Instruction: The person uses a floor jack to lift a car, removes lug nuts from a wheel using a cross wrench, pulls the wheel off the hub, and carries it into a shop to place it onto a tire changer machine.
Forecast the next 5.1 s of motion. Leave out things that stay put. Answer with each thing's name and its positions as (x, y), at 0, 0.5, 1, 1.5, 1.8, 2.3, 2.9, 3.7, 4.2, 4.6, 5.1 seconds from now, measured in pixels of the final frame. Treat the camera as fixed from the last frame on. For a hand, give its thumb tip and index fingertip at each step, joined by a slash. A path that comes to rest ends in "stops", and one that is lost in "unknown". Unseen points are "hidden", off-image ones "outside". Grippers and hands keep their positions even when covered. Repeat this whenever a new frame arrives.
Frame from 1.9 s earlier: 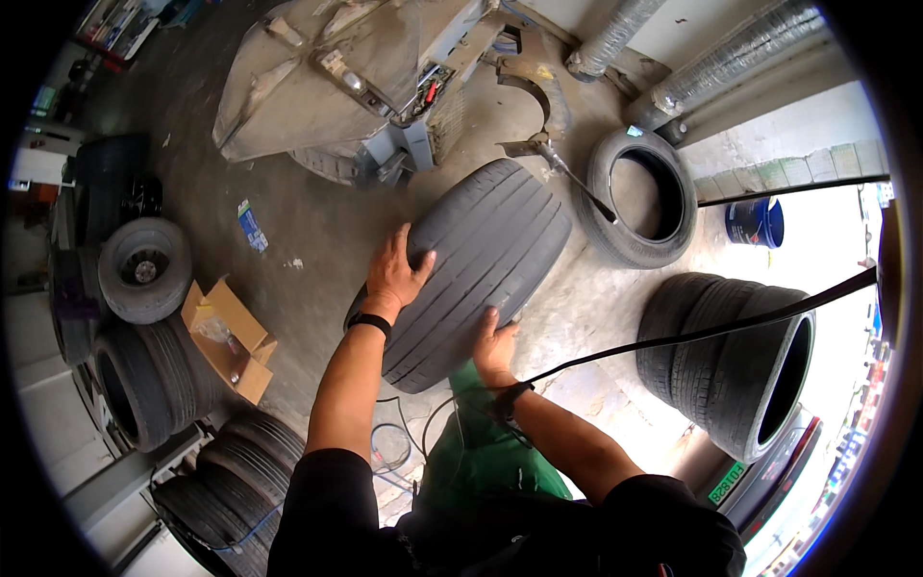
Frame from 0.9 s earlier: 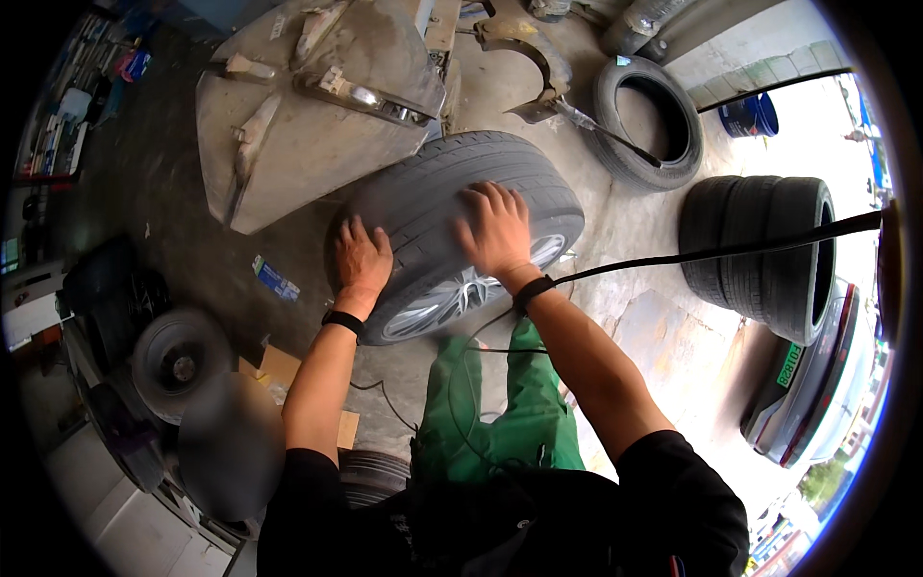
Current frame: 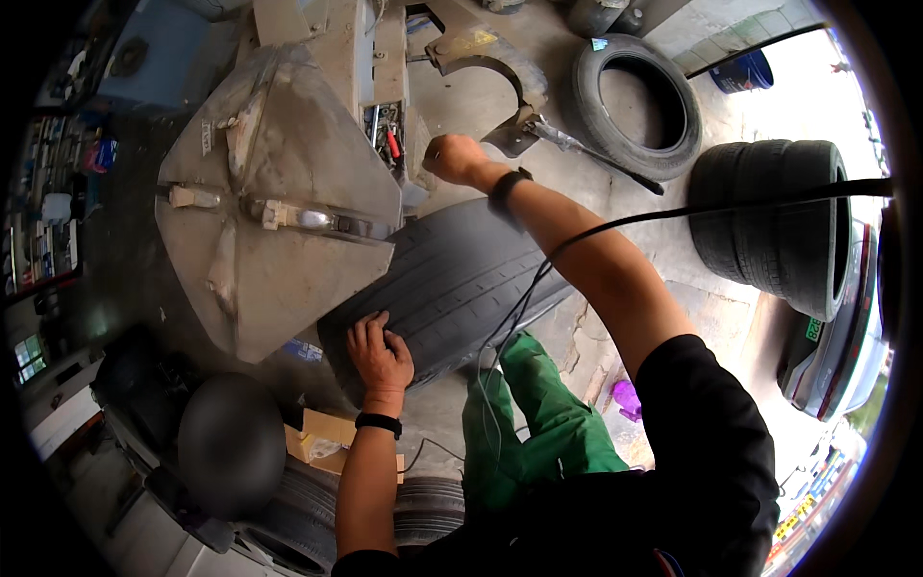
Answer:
car wheel with silver alloy rim: (447, 293) (423, 300) (456, 291) (460, 331) (452, 336) (464, 339) (458, 329) (454, 324) stops
red-handled valve core tool: (392, 143) (387, 139) (475, 118) (551, 396) (471, 396) (486, 351) (481, 342) stops
left hand: (387, 334)/(386, 317) (391, 342)/(389, 321) (383, 338)/(382, 319) (383, 310)/(377, 293) (376, 303)/(368, 284) (398, 323)/(409, 300) (393, 326)/(400, 299) (390, 326)/(392, 298) stops
right hand: (426, 164)/(432, 161) (394, 147)/(398, 149) (478, 113)/(472, 124) (545, 386)/(537, 390) (466, 395)/(462, 396) (481, 345)/(475, 354) (475, 340)/(476, 343) stops

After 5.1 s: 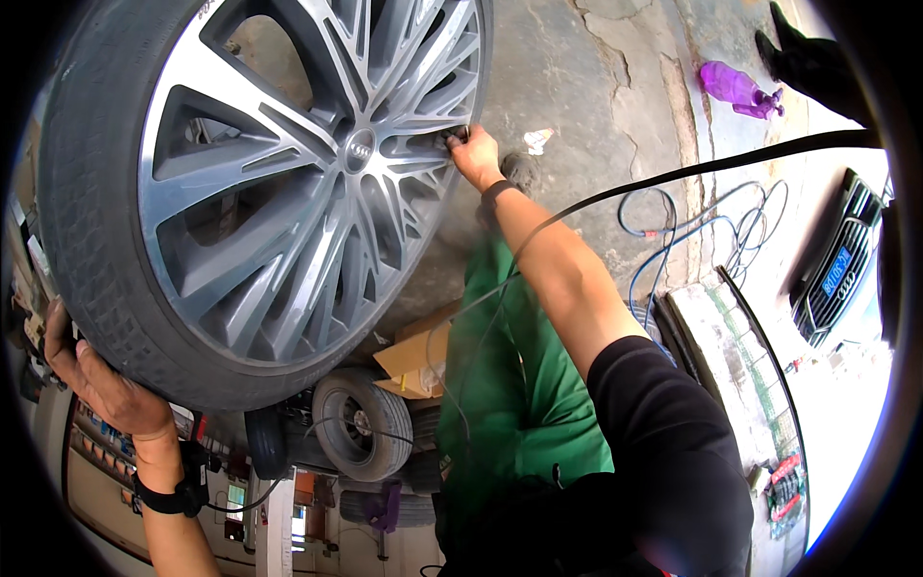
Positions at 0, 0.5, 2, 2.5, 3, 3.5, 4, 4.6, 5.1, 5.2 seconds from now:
red-handled valve core tool: (464, 133) (483, 156) (466, 147) (466, 146) (469, 145) (478, 149) (475, 149) (468, 147) stops
right hand: (452, 140)/(461, 135) (479, 153)/(474, 159) (466, 148)/(466, 145) (467, 141)/(463, 151) (471, 146)/(481, 153) (479, 140)/(475, 141) (479, 142)/(479, 153) (469, 143)/(470, 155) stops

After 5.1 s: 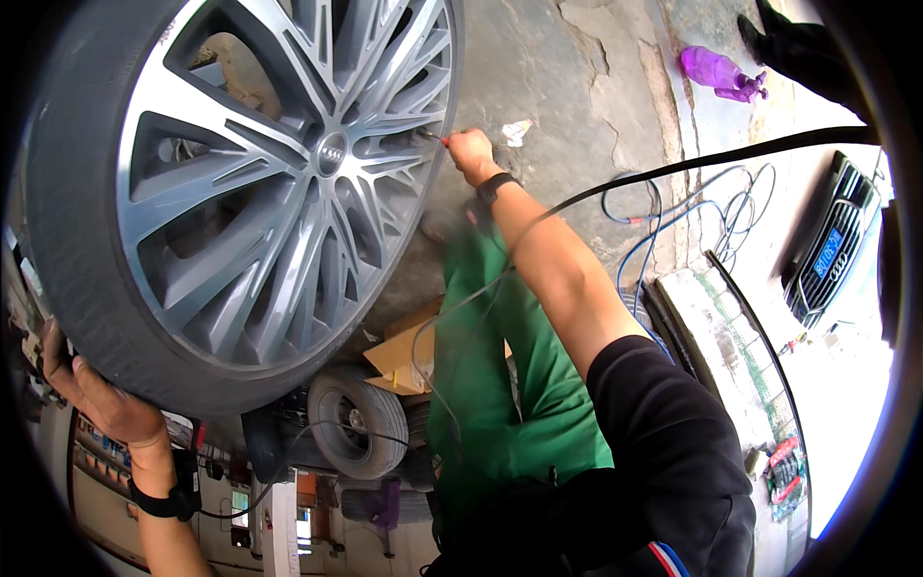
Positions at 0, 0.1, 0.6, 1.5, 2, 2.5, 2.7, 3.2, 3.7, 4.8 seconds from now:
red-handled valve core tool: (443, 140) (443, 141) (437, 140) (437, 139) (441, 138) (439, 137) (434, 141) (440, 140) (440, 139) (608, 235)
left hand: (77, 364)/(62, 318) (78, 370)/(62, 324) (74, 351)/(62, 308) (79, 355)/(64, 308) (80, 347)/(64, 308) (85, 345)/(66, 313) (78, 352)/(67, 307) (83, 345)/(64, 310) (91, 336)/(68, 315) (98, 312)/(80, 282)
right hand: (443, 142)/(453, 147) (443, 136)/(453, 145) (440, 135)/(439, 151) (441, 136)/(444, 152) (434, 145)/(443, 152) (438, 136)/(441, 150) (438, 137)/(443, 149) (435, 143)/(442, 152) (442, 143)/(452, 140) (613, 227)/(602, 230)

